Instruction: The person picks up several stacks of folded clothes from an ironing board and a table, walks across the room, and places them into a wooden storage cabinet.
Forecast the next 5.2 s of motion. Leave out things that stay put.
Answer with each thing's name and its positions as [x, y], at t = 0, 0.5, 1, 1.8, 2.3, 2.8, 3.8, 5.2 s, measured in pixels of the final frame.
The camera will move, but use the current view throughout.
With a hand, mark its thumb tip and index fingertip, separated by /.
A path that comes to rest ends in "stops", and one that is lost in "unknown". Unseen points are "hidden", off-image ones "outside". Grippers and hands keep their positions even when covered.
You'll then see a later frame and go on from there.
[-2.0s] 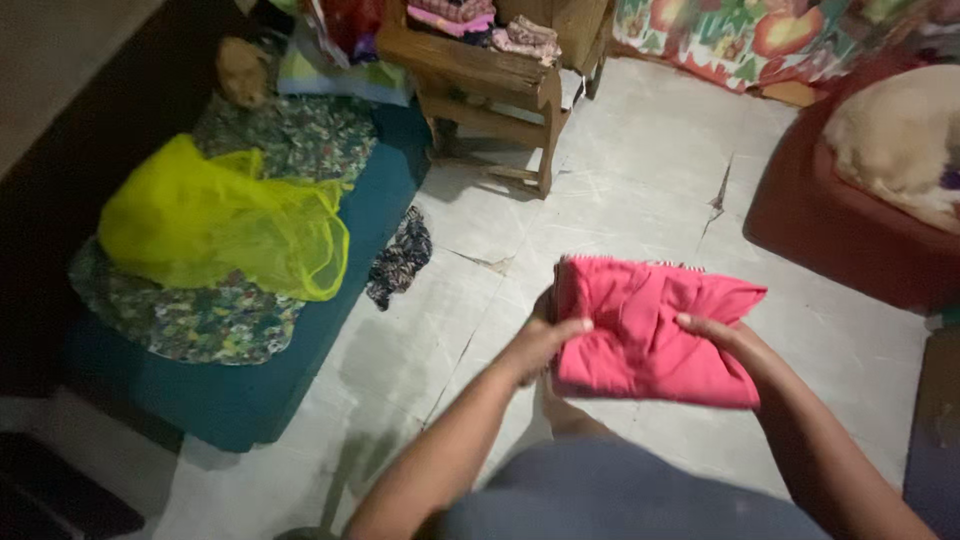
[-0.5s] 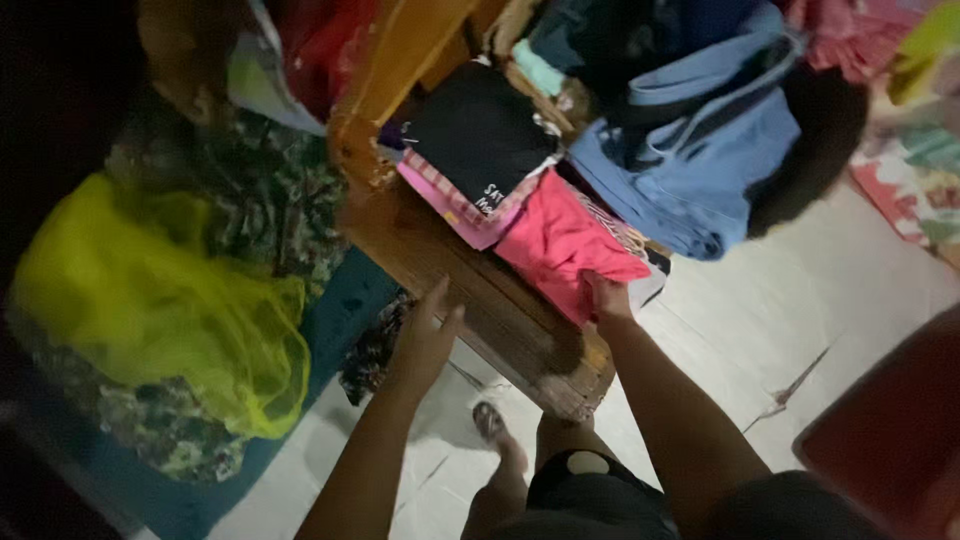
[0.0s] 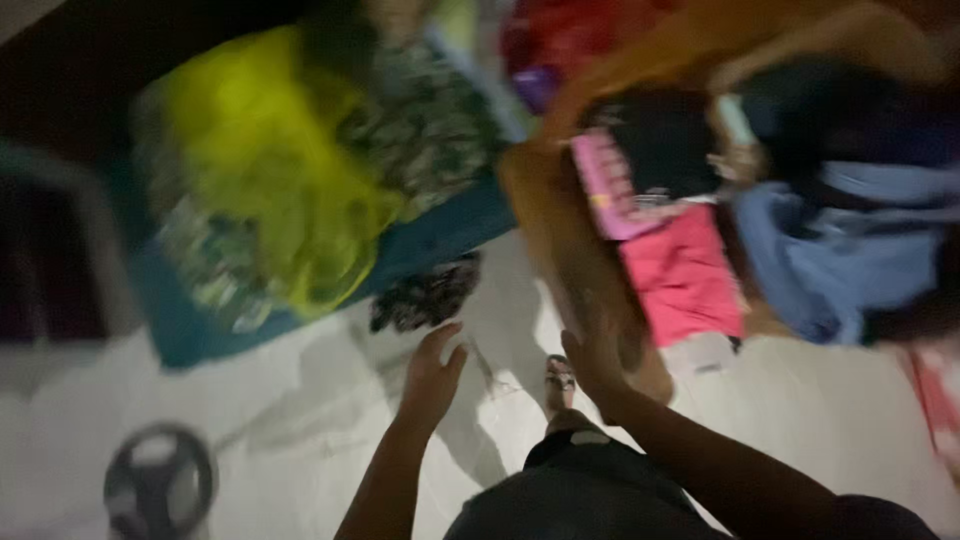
left hand: [463, 349]/[458, 326] [252, 532]/[237, 523] outside outside outside outside unknown
right hand: [566, 332]/[595, 297] [302, 409]/[259, 382] outside outside outside outside unknown

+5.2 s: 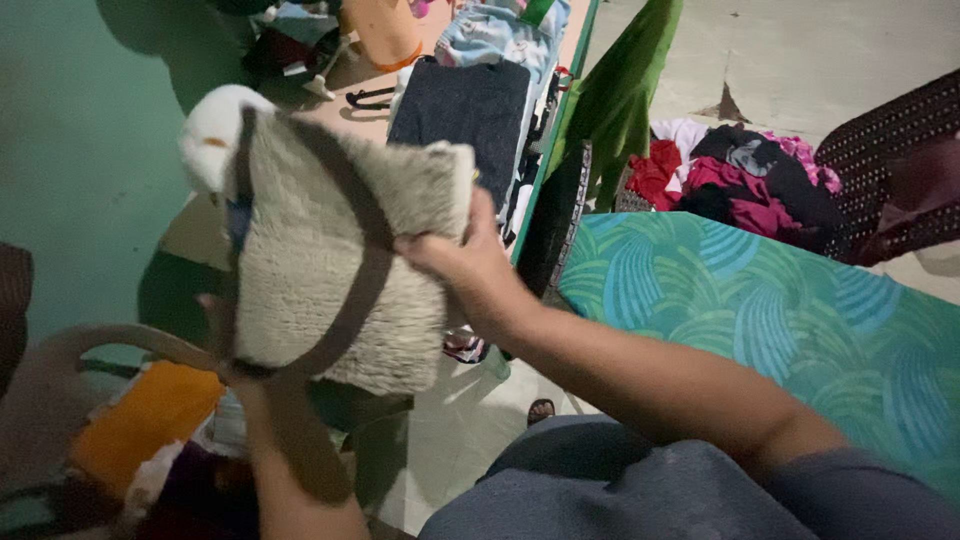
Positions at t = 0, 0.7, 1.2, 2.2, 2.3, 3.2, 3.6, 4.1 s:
folded stack with beige brown-trimmed top: [348, 255] outside outside outside hidden hidden hidden hidden
left hand: [226, 275]/[253, 256] [685, 470]/[692, 509] outside unknown
right hand: [412, 244]/[441, 187] outside outside unknown

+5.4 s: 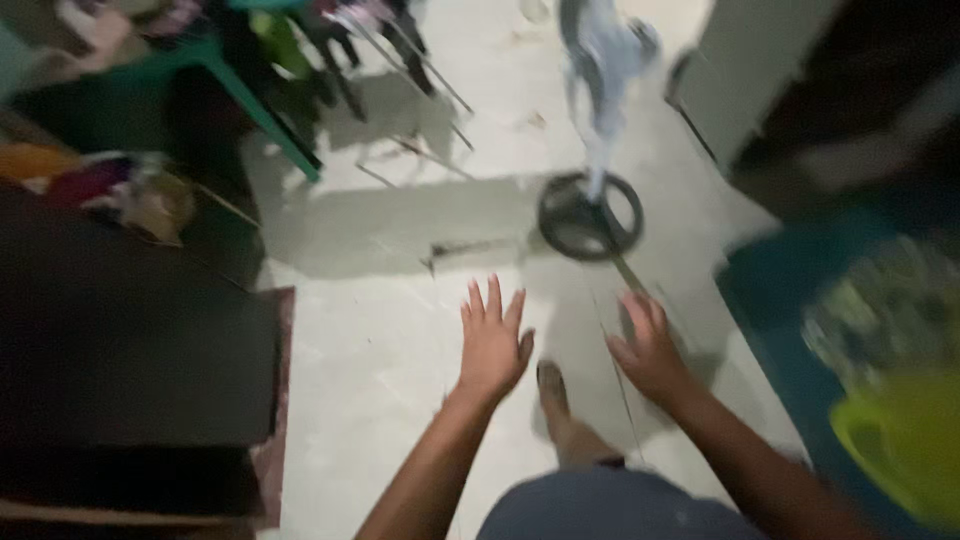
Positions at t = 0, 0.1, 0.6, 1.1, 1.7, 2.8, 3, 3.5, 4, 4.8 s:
left hand: [530, 334]/[518, 290] [493, 318]/[479, 275] [364, 203]/[343, 182] [249, 80]/[230, 64] outside outside outside outside outside outside
right hand: [612, 342]/[626, 298] [572, 312]/[588, 269] [396, 173]/[394, 144] [285, 50]/[282, 25] outside outside outside outside outside outside

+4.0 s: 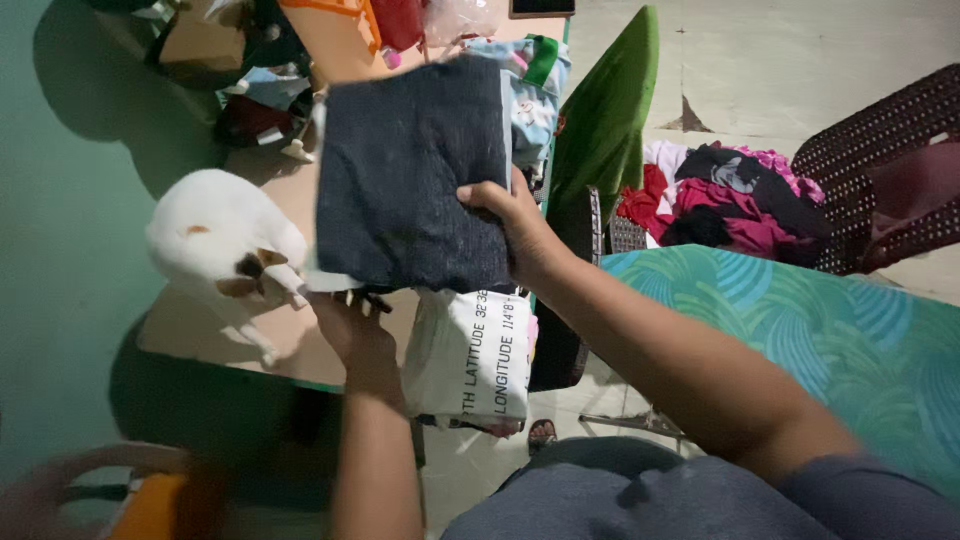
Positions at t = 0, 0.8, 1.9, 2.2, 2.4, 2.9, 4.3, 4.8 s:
folded clothes stack with dark gray top: [413, 177] outside hidden hidden hidden hidden hidden hidden
left hand: [303, 290]/[329, 272] [727, 428]/[789, 478] unknown
right hand: [468, 194]/[466, 158] outside unknown

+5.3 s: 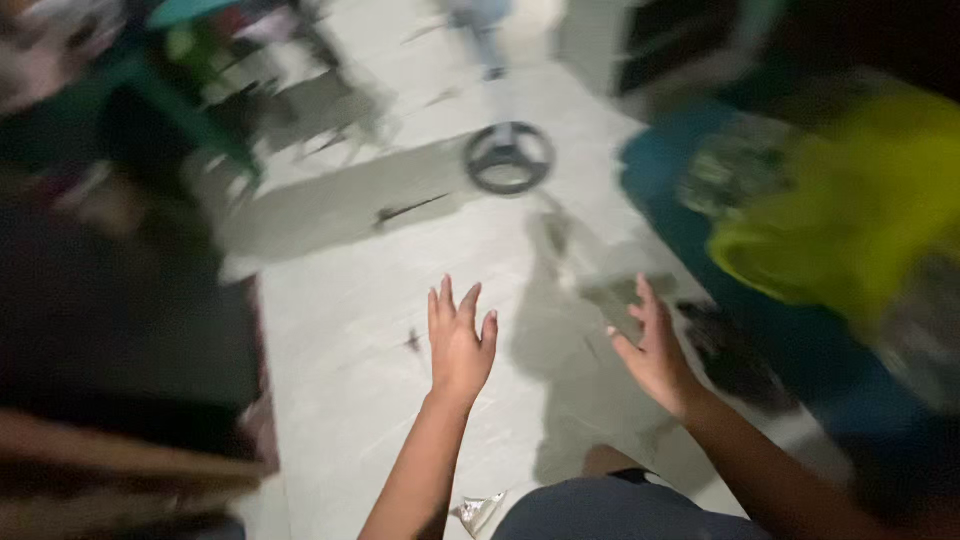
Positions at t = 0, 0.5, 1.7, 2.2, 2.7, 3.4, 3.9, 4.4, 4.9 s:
left hand: [491, 319]/[475, 290] [254, 303]/[234, 284] outside outside outside outside outside outside outside
right hand: [610, 337]/[643, 278] [385, 268]/[389, 209] [65, 25]/outside outside outside outside outside outside outside

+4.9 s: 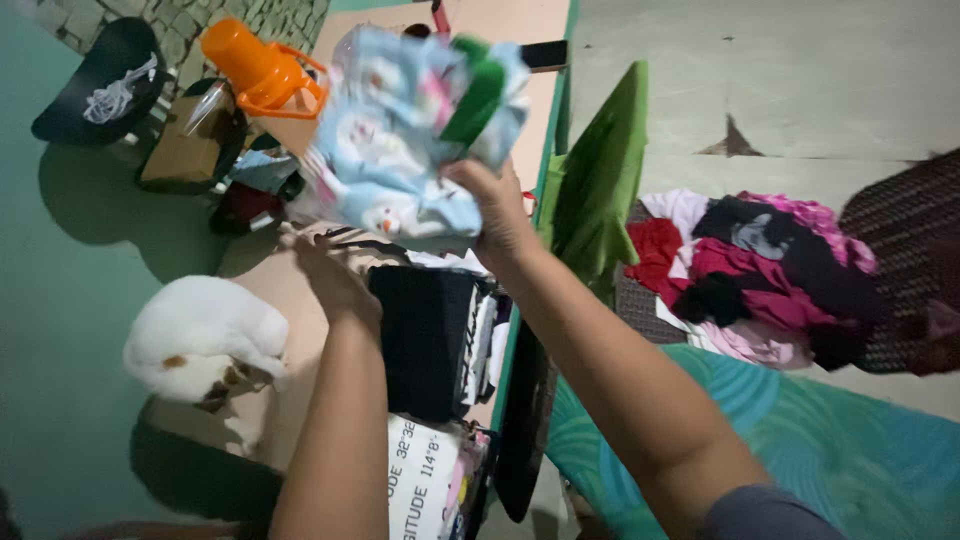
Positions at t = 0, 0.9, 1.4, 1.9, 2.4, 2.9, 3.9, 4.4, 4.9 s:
folded light blue floral clothes: [415, 138] outside outside hidden hidden hidden hidden hidden hidden
left hand: [290, 240]/[324, 226] outside outside unknown
right hand: [455, 178]/[454, 154] outside unknown

